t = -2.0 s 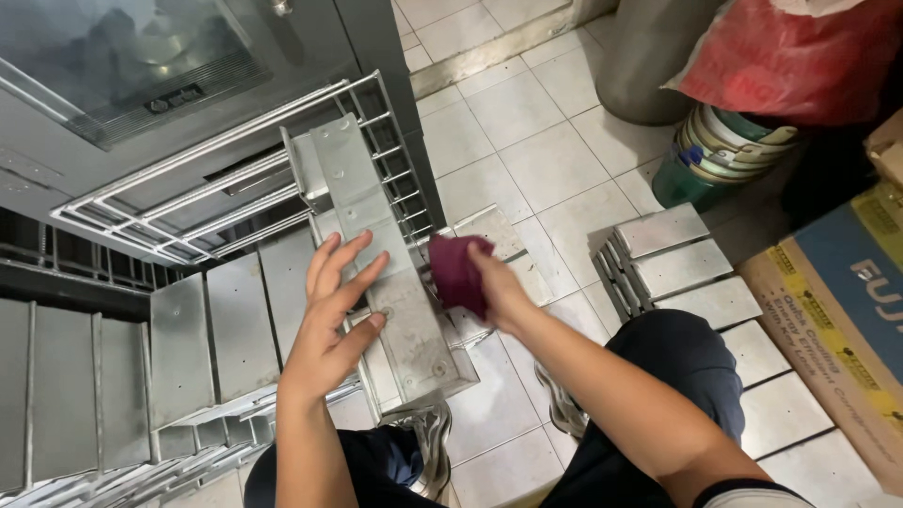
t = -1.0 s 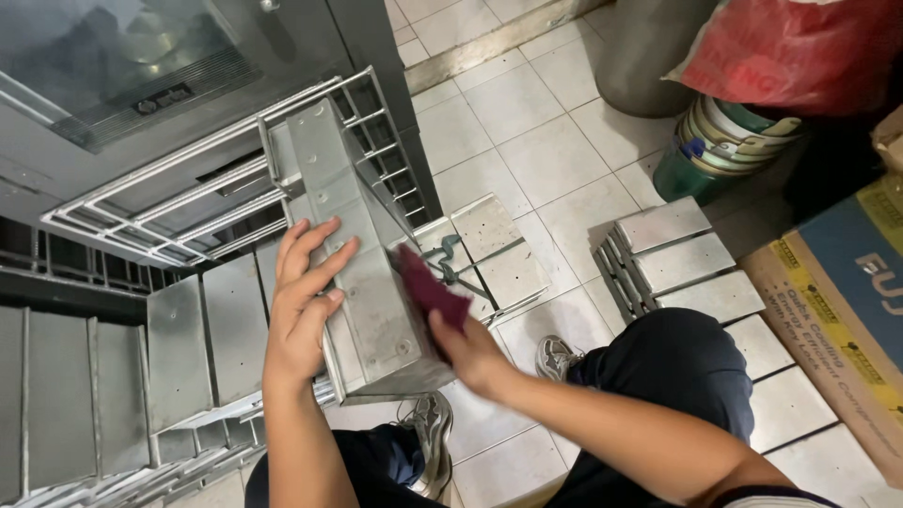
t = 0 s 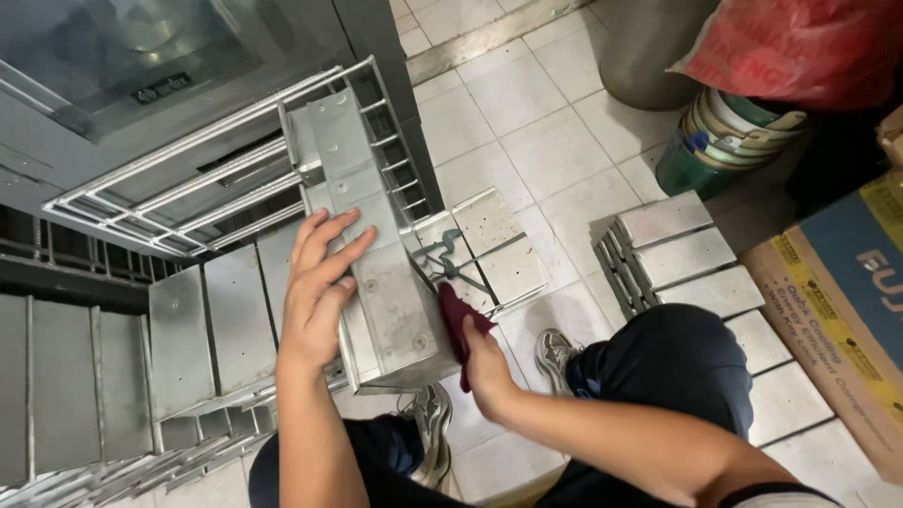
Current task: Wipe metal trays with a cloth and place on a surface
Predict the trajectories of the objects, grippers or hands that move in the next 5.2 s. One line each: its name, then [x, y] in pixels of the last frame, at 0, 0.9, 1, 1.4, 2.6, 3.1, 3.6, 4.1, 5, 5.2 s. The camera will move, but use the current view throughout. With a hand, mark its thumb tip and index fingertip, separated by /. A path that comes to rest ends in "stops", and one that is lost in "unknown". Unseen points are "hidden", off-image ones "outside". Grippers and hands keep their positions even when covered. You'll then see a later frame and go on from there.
metal three-loaf baking tray: [367, 244] [364, 230] [364, 223] [367, 231] [364, 283] [349, 292] [346, 296] stops
maroon cloth: [460, 322] [429, 379] [428, 373] [443, 378] [426, 267] [407, 256] [345, 166] [364, 183] [368, 203] [339, 166]
left hand: [346, 282]/[371, 236] [345, 260]/[370, 213] [344, 261]/[366, 210] [353, 271]/[371, 215] [368, 276]/[322, 208] [335, 287]/[288, 219] [339, 293]/[298, 225] stops
right hand: [469, 315]/[457, 343] [449, 391]/[414, 390] [442, 393]/[410, 386] [467, 390]/[428, 385] [432, 257]/[419, 259] [408, 273]/[398, 252] [346, 157]/[341, 161] [364, 182]/[353, 185] [375, 213]/[358, 213] [344, 178]/[331, 174]

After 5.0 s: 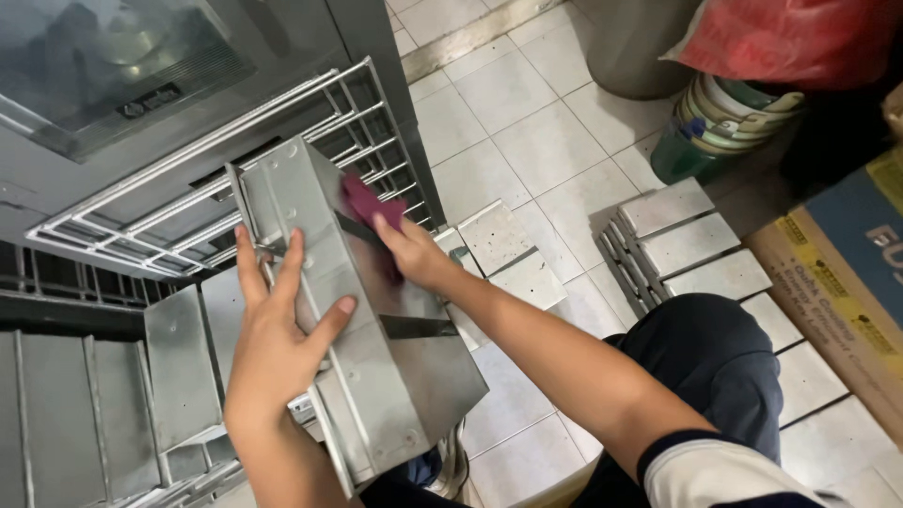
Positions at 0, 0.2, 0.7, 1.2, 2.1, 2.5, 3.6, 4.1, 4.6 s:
metal three-loaf baking tray: [356, 308] [356, 308] [361, 302] [366, 302] [368, 299] [373, 300] [377, 298] [373, 294] [361, 300]
maroon cloth: [370, 206] [339, 169] [340, 158] [386, 217] [385, 227] [421, 260] [457, 331] [466, 325] [525, 281]
left hand: [347, 302]/[297, 230] [353, 301]/[302, 230] [357, 298]/[305, 227] [360, 300]/[308, 229] [374, 296]/[319, 224] [381, 297]/[328, 222] [390, 290]/[333, 215] [400, 291]/[339, 214] [345, 270]/[322, 215]
right hand: [379, 216]/[360, 217] [346, 181]/[330, 177] [344, 172]/[327, 171] [387, 226]/[372, 239] [369, 190]/[367, 227] [418, 251]/[410, 267] [444, 321]/[453, 344] [494, 302]/[461, 308] [582, 262]/[544, 245]

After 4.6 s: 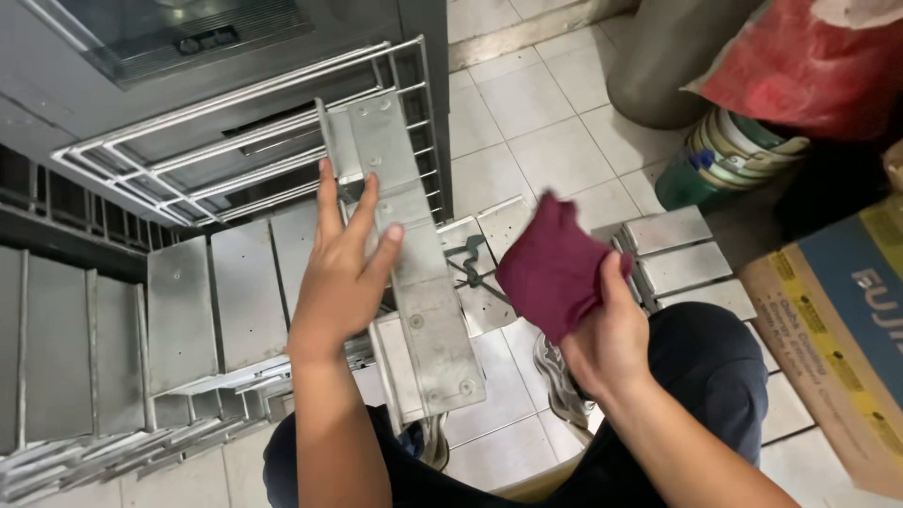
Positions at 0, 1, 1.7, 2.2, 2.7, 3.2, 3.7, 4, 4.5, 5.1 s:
metal three-loaf baking tray: [402, 261] [409, 266] [411, 266] [433, 263] [447, 255] [426, 262] [430, 238] [409, 253] [412, 245] [423, 247]
maroon cloth: [553, 268] [367, 135] [358, 122] [442, 95] [553, 195] [582, 189] [579, 191] [562, 202] [548, 195] [543, 186]
left hand: [397, 228]/[373, 176] [371, 219]/[348, 172] [379, 225]/[351, 180] [431, 224]/[352, 156] [484, 200]/[381, 119] [472, 213]/[391, 111] [425, 260]/[458, 118] [404, 291]/[417, 154] [485, 265]/[436, 145] [488, 261]/[450, 149]
right hand: [613, 254]/[574, 237] [389, 168]/[375, 134] [380, 139]/[356, 107] [452, 82]/[453, 92] [574, 168]/[554, 173] [587, 173]/[586, 168] [589, 181]/[588, 171] [565, 194]/[556, 189] [552, 229]/[527, 226] [558, 208]/[532, 195]

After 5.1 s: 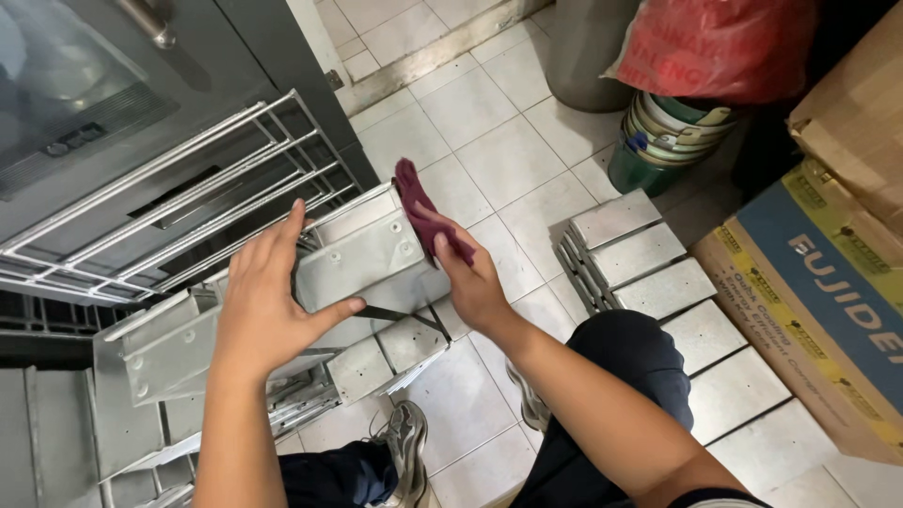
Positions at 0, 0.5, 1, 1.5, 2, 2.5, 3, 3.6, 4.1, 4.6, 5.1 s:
metal three-loaf baking tray: [286, 303] [289, 300] [289, 292] [276, 291] [267, 290] [273, 293] [278, 297] [329, 317] [328, 323] [325, 327] [331, 302]
maroon cloth: [425, 212] [432, 203] [442, 214] [439, 233] [440, 235] [450, 236] [421, 215] [425, 207] [426, 211] [416, 217] [400, 233]
left hand: [362, 302]/[301, 201] [367, 301]/[303, 195] [366, 292]/[303, 190] [347, 296]/[306, 205] [345, 292]/[304, 203] [348, 294]/[300, 191] [315, 280]/[239, 214] [365, 297]/[274, 216] [364, 312]/[282, 222] [361, 311]/[283, 221] [362, 263]/[280, 200]
right hand: [439, 233]/[421, 221] [435, 226]/[425, 203] [445, 238]/[434, 233] [443, 245]/[434, 243] [444, 245]/[440, 249] [449, 247]/[441, 256] [423, 240]/[415, 241] [419, 238]/[420, 223] [418, 240]/[415, 233] [414, 246]/[414, 232] [391, 271]/[396, 258]

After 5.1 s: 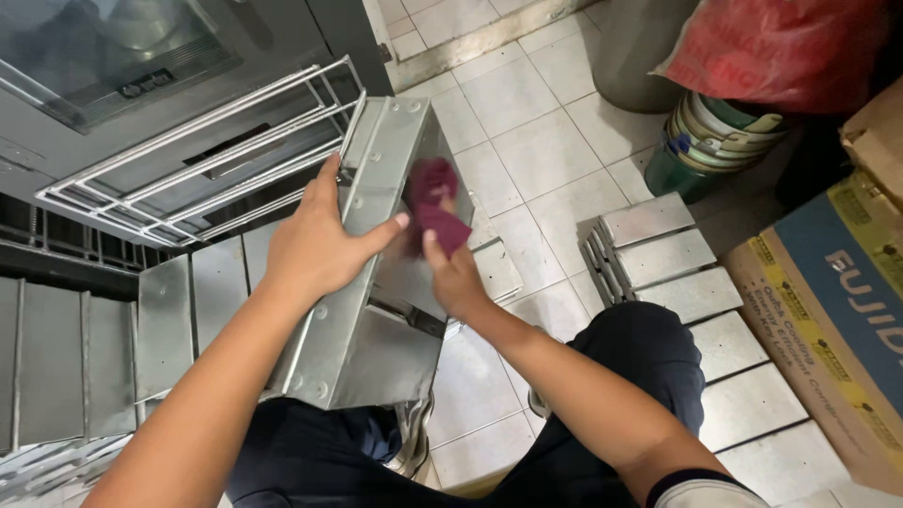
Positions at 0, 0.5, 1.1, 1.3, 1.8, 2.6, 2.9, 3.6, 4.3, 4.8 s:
metal three-loaf baking tray: [370, 257] [372, 248] [368, 260] [365, 257] [366, 255] [357, 255] [374, 243] [374, 234] [358, 244] [360, 244]
maroon cloth: [437, 205] [435, 235] [418, 212] [390, 290] [384, 261] [371, 301] [346, 371] [440, 258] [420, 240] [440, 209]
left hand: [403, 222]/[333, 157] [391, 197]/[326, 148] [380, 204]/[320, 160] [369, 199]/[319, 159] [363, 194]/[317, 156] [363, 200]/[309, 158] [379, 185]/[323, 142] [384, 168]/[329, 133] [367, 184]/[306, 140] [384, 221]/[315, 144]
right hand: [425, 239]/[430, 229] [422, 258]/[431, 221] [426, 233]/[414, 230] [393, 329]/[382, 289] [402, 314]/[381, 268] [403, 367]/[372, 314] [380, 400]/[352, 363] [437, 280]/[446, 250] [418, 269]/[429, 237] [453, 229]/[451, 211]

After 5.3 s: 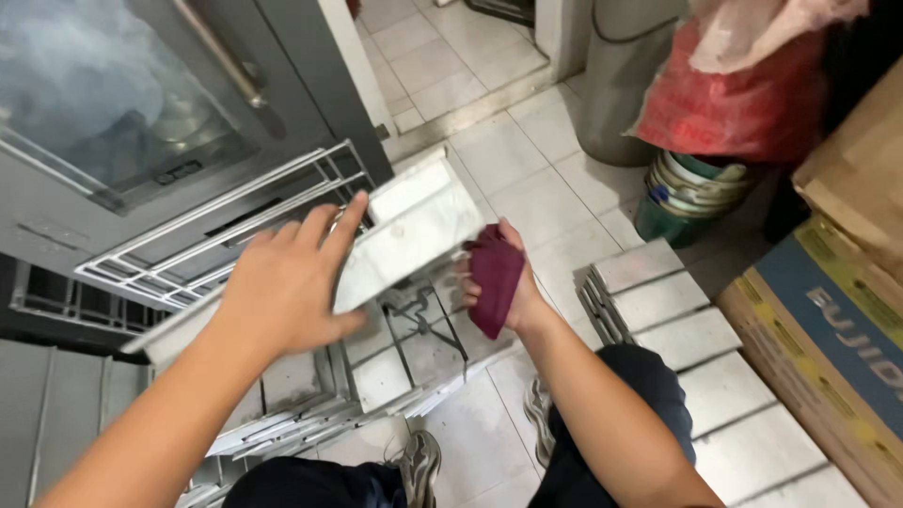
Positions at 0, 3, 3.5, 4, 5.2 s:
metal three-loaf baking tray: [317, 271] outside outside outside [740, 451]
maroon cloth: [494, 278] outside outside outside outside
right hand: [499, 221]/[460, 245] outside outside outside [688, 484]/[667, 502]

